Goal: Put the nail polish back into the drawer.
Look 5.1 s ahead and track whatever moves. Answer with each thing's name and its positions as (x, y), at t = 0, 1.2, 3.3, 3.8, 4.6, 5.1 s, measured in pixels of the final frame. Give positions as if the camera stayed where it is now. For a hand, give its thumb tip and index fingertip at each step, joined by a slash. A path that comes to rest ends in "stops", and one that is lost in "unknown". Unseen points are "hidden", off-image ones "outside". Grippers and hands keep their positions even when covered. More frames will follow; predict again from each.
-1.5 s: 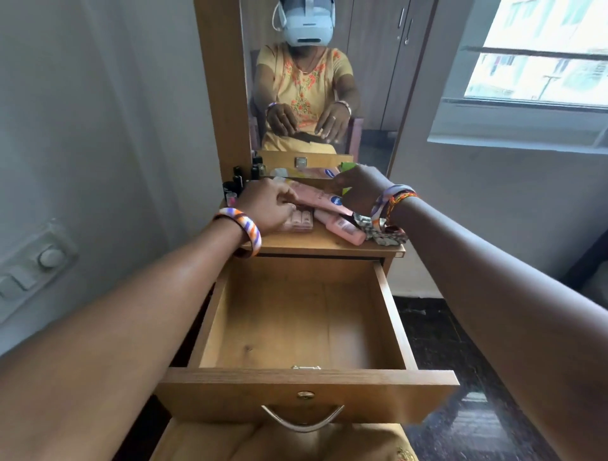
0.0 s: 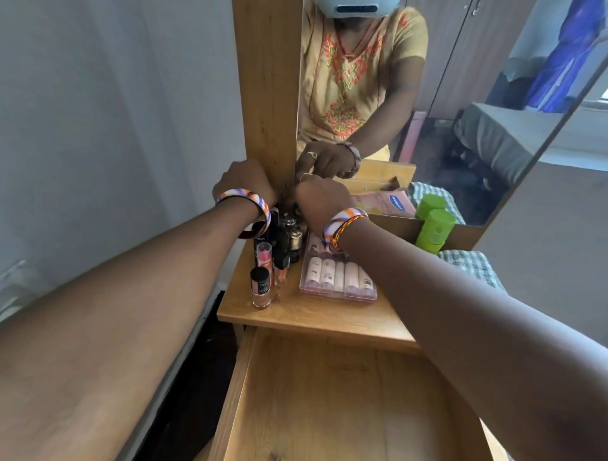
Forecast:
amber square nail polish with black cap: hidden (284, 281) (273, 338) stops
pale gold square nail polish with black cap: hidden (337, 337) (298, 340) stops
left hand: (270, 186)/(256, 187) (296, 232)/(270, 258) (275, 383)/(276, 373) (271, 389)/(272, 374) (331, 247)/(328, 262) (273, 191)/(280, 190)
right hand: (306, 193)/(299, 189) (354, 296)/(338, 274) (301, 356)/(291, 357) (300, 344)/(293, 339) (327, 264)/(337, 277) (295, 206)/(278, 205)

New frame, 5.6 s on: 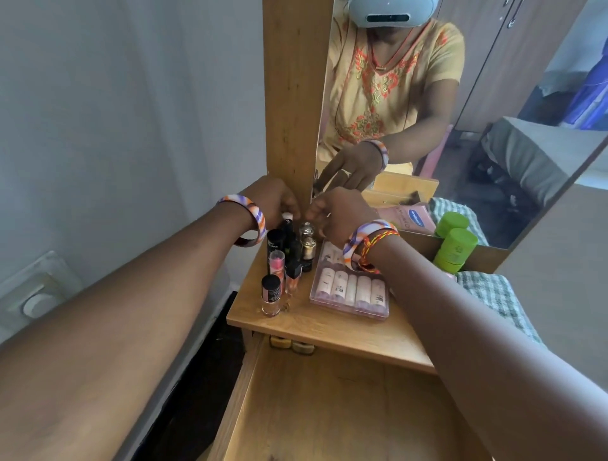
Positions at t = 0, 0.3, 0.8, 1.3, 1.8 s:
dark nail polish with white cap: (287, 222) (286, 198) (272, 185) (260, 171) (270, 214)
green nail polish with black cap: hidden hidden hidden (288, 206) (303, 233)
left hand: (279, 217)/(298, 212) (285, 189)/(294, 178) (273, 166)/(270, 162) (252, 145)/(254, 139) (270, 189)/(270, 166)
right hand: (329, 226)/(305, 214) (326, 225)/(301, 210) (295, 220)/(278, 207) (312, 181)/(302, 171) (329, 189)/(315, 178)

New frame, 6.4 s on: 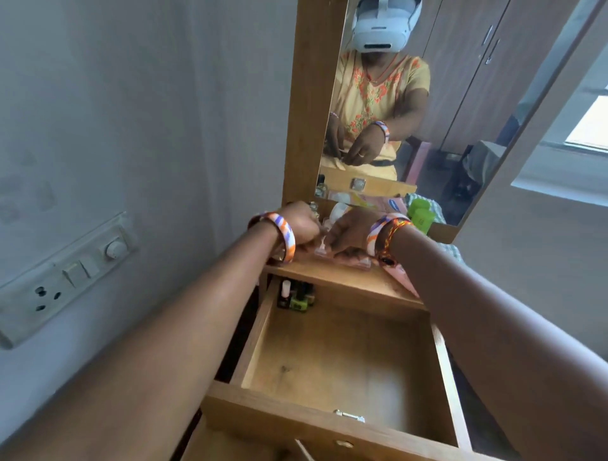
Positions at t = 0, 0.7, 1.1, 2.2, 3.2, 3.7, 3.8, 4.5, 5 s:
large black nail polish: hidden hidden hidden (287, 178) (287, 299) (280, 312) stops
small black bottle with white label: hidden hidden hidden (306, 187) (316, 302) (301, 315) (297, 314) stops
left hand: (316, 234)/(321, 244) (296, 206)/(298, 199) (296, 204)/(296, 202) (287, 147)/(288, 143) (305, 280)/(300, 267) (287, 304)/(287, 287) (284, 300)/(285, 285) (281, 304)/(286, 286) (296, 245)/(298, 241)
right hand: (333, 249)/(330, 248) (311, 212)/(300, 202) (308, 211)/(298, 207) (320, 169)/(320, 167) (328, 277)/(327, 273) (316, 300)/(307, 298) (314, 301)/(304, 297) (303, 306)/(290, 294) (318, 258)/(306, 259)

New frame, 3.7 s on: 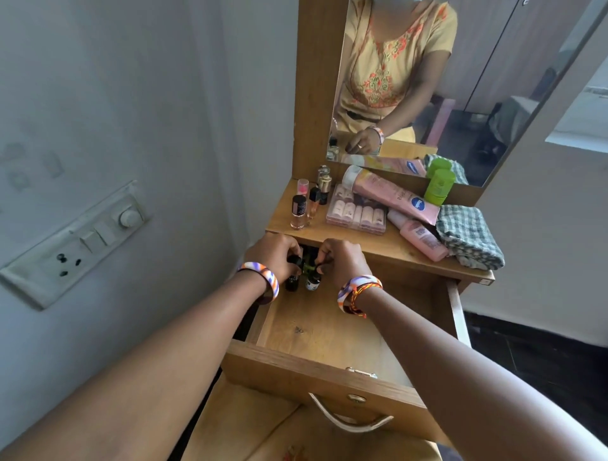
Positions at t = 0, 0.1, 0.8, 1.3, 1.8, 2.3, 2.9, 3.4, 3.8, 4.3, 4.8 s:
pink cosmetic tube with clear cap: (302, 187) (302, 187) (302, 187) (302, 187) (302, 186) (302, 184) (311, 231) (291, 284) (285, 297) stops
slim peach bottle with black cap: (313, 202) (313, 202) (313, 202) (313, 202) (313, 202) (321, 197) (327, 237) (305, 293) (297, 299) stops
left hand: (299, 269)/(299, 253) (296, 266)/(297, 251) (293, 269)/(299, 252) (307, 209)/(309, 205) (300, 176)/(305, 173) (297, 146)/(307, 151) (322, 202)/(313, 201) (294, 271)/(299, 258) (282, 279)/(295, 271) (285, 281)/(291, 282) (304, 225)/(310, 217)
right hand: (329, 265)/(319, 263) (327, 266)/(316, 262) (316, 271)/(303, 260) (330, 222)/(318, 223) (322, 186)/(314, 179) (332, 179)/(325, 174) (334, 217)/(330, 210) (314, 281)/(307, 274) (302, 288)/(298, 281) (297, 293)/(291, 284) (313, 241)/(307, 241)

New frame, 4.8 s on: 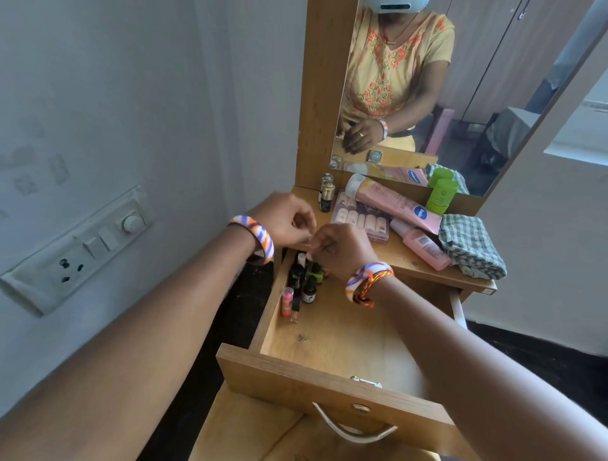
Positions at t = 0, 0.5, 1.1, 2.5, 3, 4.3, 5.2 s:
nail polish with silver cap: (327, 180) (327, 180) hidden (308, 288) (286, 322) (280, 332) (279, 327)
dark nail polish with gold cap: (327, 197) (327, 197) hidden (322, 301) (304, 326) (293, 330) (296, 336)
left hand: (309, 234)/(314, 226) (305, 219)/(307, 201) (324, 198)/(308, 179) (310, 307)/(313, 286) (284, 303)/(292, 299) (274, 312)/(287, 295) (298, 220)/(292, 207)
right hand: (317, 249)/(311, 249) (344, 193)/(336, 178) (328, 181)/(324, 172) (329, 296)/(322, 289) (306, 327)/(304, 306) (294, 326)/(297, 312) (311, 229)/(319, 195)

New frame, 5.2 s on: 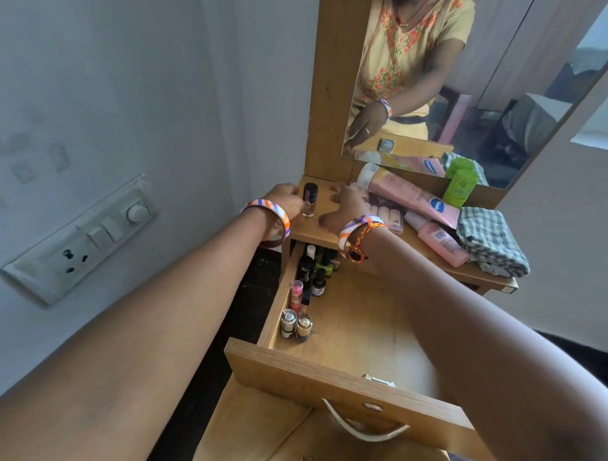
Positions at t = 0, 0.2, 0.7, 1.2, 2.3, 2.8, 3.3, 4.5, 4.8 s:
dark nail polish with gold cap: (303, 328) (303, 328) (303, 328) (303, 328) (316, 340) hidden hidden hidden hidden
nude pink nail polish with black cap: (310, 200) (315, 203) (313, 301) (309, 322) hidden hidden hidden (303, 326) (303, 326)
left hand: (309, 212)/(302, 198) (306, 207)/(313, 204) (306, 242)/(304, 253) (290, 278)/(292, 274) (299, 339)/(301, 319) (293, 328)/(300, 317) (292, 327)/(303, 318) (305, 296)/(305, 296) (325, 280)/(322, 281)
right hand: (321, 221)/(330, 185) (307, 216)/(315, 195) (318, 303)/(311, 291) (307, 321)/(304, 308) (324, 348)/(329, 341) (303, 326)/(304, 312) (316, 339)/(319, 316) (317, 332)/(319, 328) (337, 325)/(334, 320)

